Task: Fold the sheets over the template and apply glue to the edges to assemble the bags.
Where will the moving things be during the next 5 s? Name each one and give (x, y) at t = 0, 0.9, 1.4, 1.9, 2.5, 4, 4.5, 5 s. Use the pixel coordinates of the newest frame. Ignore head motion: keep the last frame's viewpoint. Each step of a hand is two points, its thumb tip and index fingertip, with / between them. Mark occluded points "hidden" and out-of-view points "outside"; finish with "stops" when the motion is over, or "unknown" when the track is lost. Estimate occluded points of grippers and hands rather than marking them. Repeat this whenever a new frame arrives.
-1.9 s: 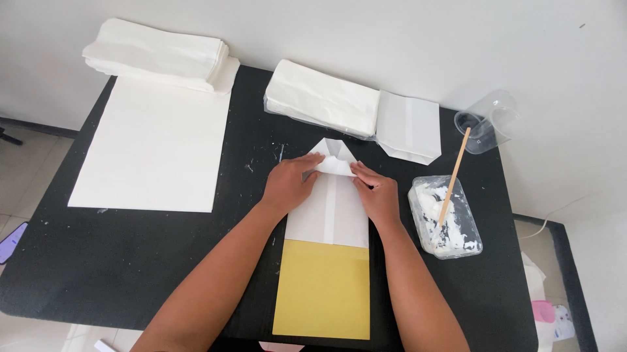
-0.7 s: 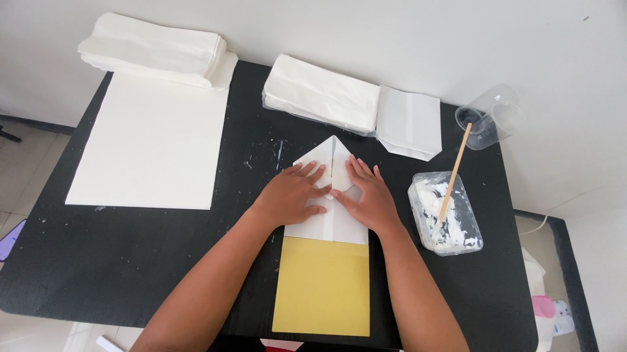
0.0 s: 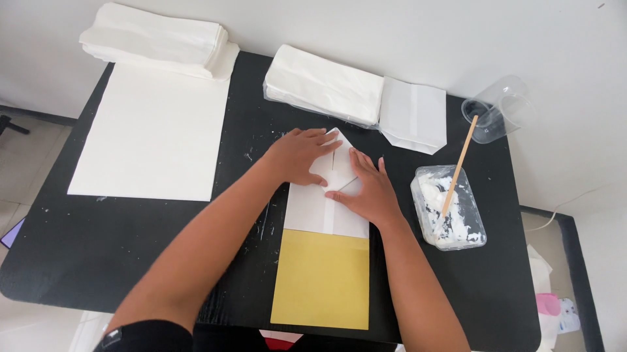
left hand: (330, 185)/(341, 144) (327, 202)/(349, 142) (330, 183)/(341, 137) (324, 186)/(340, 138) (329, 168)/(342, 140) (341, 181)/(348, 142) (343, 196)/(347, 147) (326, 208)/(338, 188)
right hand: (327, 194)/(350, 152) (327, 186)/(353, 150) (329, 190)/(352, 151) (324, 186)/(351, 151) (325, 186)/(351, 152) (339, 179)/(344, 167) (346, 177)/(351, 164) (348, 188)/(333, 174)

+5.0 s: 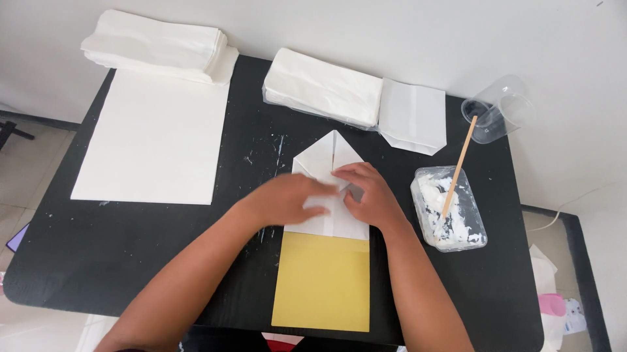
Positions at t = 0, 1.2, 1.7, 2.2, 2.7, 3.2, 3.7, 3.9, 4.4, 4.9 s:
yellow cardboard template: (323, 281) (323, 281) (323, 281) (323, 281) (314, 291) (307, 292) stops
left hand: (326, 211)/(337, 191) (318, 187)/(321, 183) (316, 178)/(320, 174) (316, 180)/(320, 178) (317, 178)/(311, 156) (319, 175)/(300, 135) (310, 167)/(306, 141) (310, 170)/(306, 143) (311, 172)/(303, 142) (308, 176)/(299, 147)
right hand: (348, 191)/(332, 177) (332, 179)/(328, 177) (332, 169)/(329, 164) (340, 159)/(345, 153) (332, 176)/(361, 159) (323, 169)/(362, 141) (327, 166)/(361, 142) (328, 166)/(361, 140) (330, 166)/(355, 143) (346, 160)/(355, 140)

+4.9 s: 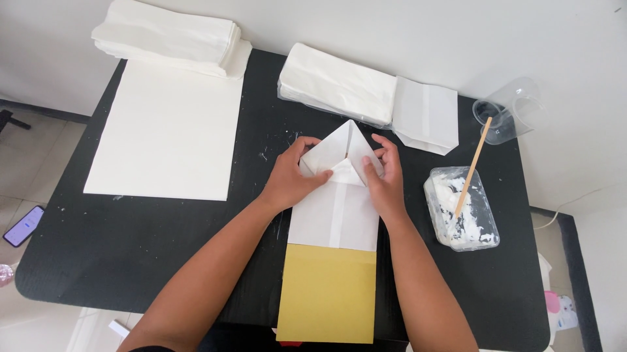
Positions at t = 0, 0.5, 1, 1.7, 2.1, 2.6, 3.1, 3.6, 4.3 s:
white folded paper bag: (339, 189) (330, 200) (329, 201) (312, 226) (322, 219) (331, 209) (326, 220) (327, 219) (328, 214)
yellow cardboard template: (328, 293) (329, 307) (331, 308) (340, 318) (345, 314) (338, 310) (340, 314) (340, 314) (338, 308)
left hand: (330, 174)/(320, 144) (331, 176)/(318, 159) (330, 170)/(318, 165) (320, 174)/(318, 168) (318, 169)/(313, 135) (317, 159)/(321, 152) (319, 173)/(330, 160) (326, 175)/(336, 167) (324, 177)/(320, 155)
right hand: (366, 158)/(375, 138) (342, 178)/(354, 148) (340, 182)/(356, 142) (316, 204)/(321, 158) (326, 196)/(337, 146) (340, 187)/(354, 139) (329, 195)/(340, 148) (331, 192)/(341, 146) (334, 190)/(346, 143)

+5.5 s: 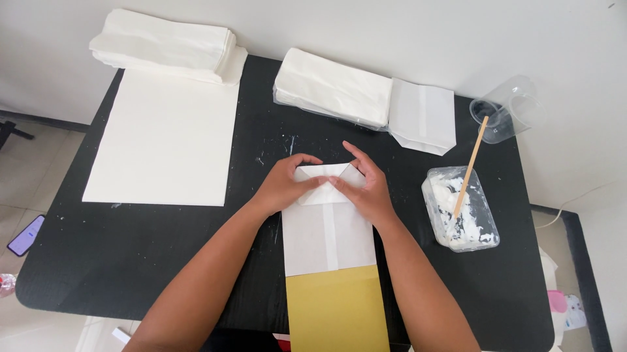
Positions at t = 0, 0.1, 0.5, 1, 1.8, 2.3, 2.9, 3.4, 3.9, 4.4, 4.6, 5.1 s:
white folded paper bag: (328, 217) (327, 217) (329, 215) (328, 216) (345, 199) (344, 203) (347, 201) (348, 200) (349, 200) (350, 211) stops
yellow cardboard template: (336, 311) (335, 311) (335, 310) (333, 310) (332, 293) stops
wooden glue brush: (470, 168) (470, 168) (470, 168) (470, 168) (470, 168) (470, 168) (497, 159) (568, 182) (591, 204) (563, 202) (550, 195) (485, 178)
left hand: (324, 179)/(321, 164) (324, 178)/(321, 155) (300, 154)/(314, 155) (327, 188)/(324, 157) (331, 195)/(328, 173) (326, 200)/(328, 183) (328, 200)/(333, 176) (333, 201)/(329, 162) (337, 195)/(333, 154) (338, 207)/(339, 168) (337, 212)/(341, 174) (342, 212)/(346, 208)
right hand: (333, 178)/(346, 145) (334, 178)/(346, 146) (336, 178)/(349, 144) (352, 162)/(350, 145) (372, 155)/(378, 138) (427, 146)/(434, 147) (486, 158)/(488, 158) (559, 183)/(552, 178) (605, 202)/(601, 196) (566, 196)/(577, 190) (559, 190)/(569, 182) (482, 173)/(497, 164)

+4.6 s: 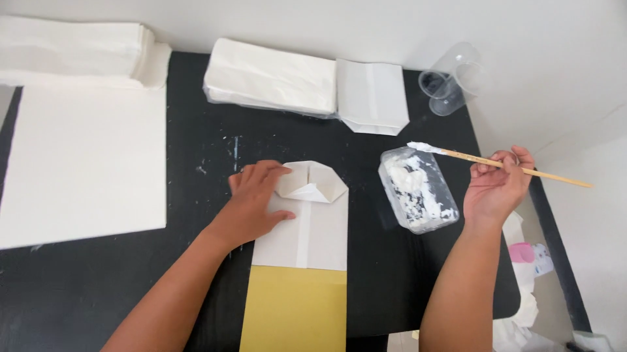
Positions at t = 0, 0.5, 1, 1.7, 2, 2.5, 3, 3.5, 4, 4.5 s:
wooden glue brush: (499, 165) (432, 159) (383, 169) (365, 175) (374, 175) (369, 176) (380, 179) (386, 178) (392, 170) (389, 171)
left hand: (291, 214)/(290, 174) (294, 216)/(299, 210) (276, 209)/(281, 204) stops
right hand: (506, 159)/(515, 150) (430, 154)/(443, 143) (373, 170)/(385, 159) (354, 176)/(365, 164) (363, 177)/(373, 166) (357, 179)/(366, 169) (367, 183)/(372, 173) (377, 181)/(382, 169) (388, 164)/(397, 156) (385, 166)/(394, 153)

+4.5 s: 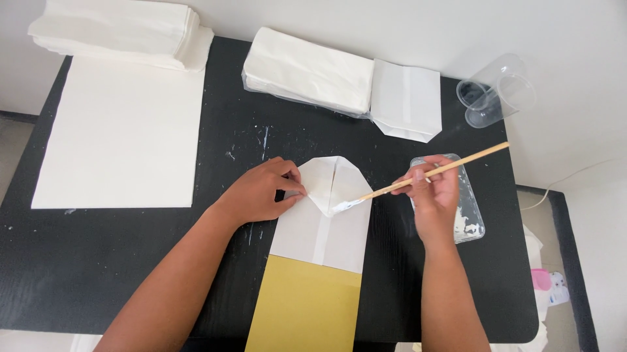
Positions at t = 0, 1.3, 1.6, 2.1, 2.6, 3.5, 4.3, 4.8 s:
wooden glue brush: (421, 177) (435, 175) (429, 176) (531, 175) (475, 167) (456, 156) stops
left hand: (299, 200)/(304, 194) (299, 199)/(305, 195) (300, 199)/(305, 194) (300, 198)/(306, 195) (301, 201)/(308, 194) (300, 203)/(300, 189) (315, 191)/(316, 179) (318, 191)/(330, 179)
right hand: (418, 172)/(428, 160) (424, 173)/(435, 159) (418, 173)/(428, 159) (530, 169)/(563, 154) (471, 164)/(495, 150) (346, 215)/(336, 179) (338, 196)/(337, 175) (336, 199)/(337, 176)

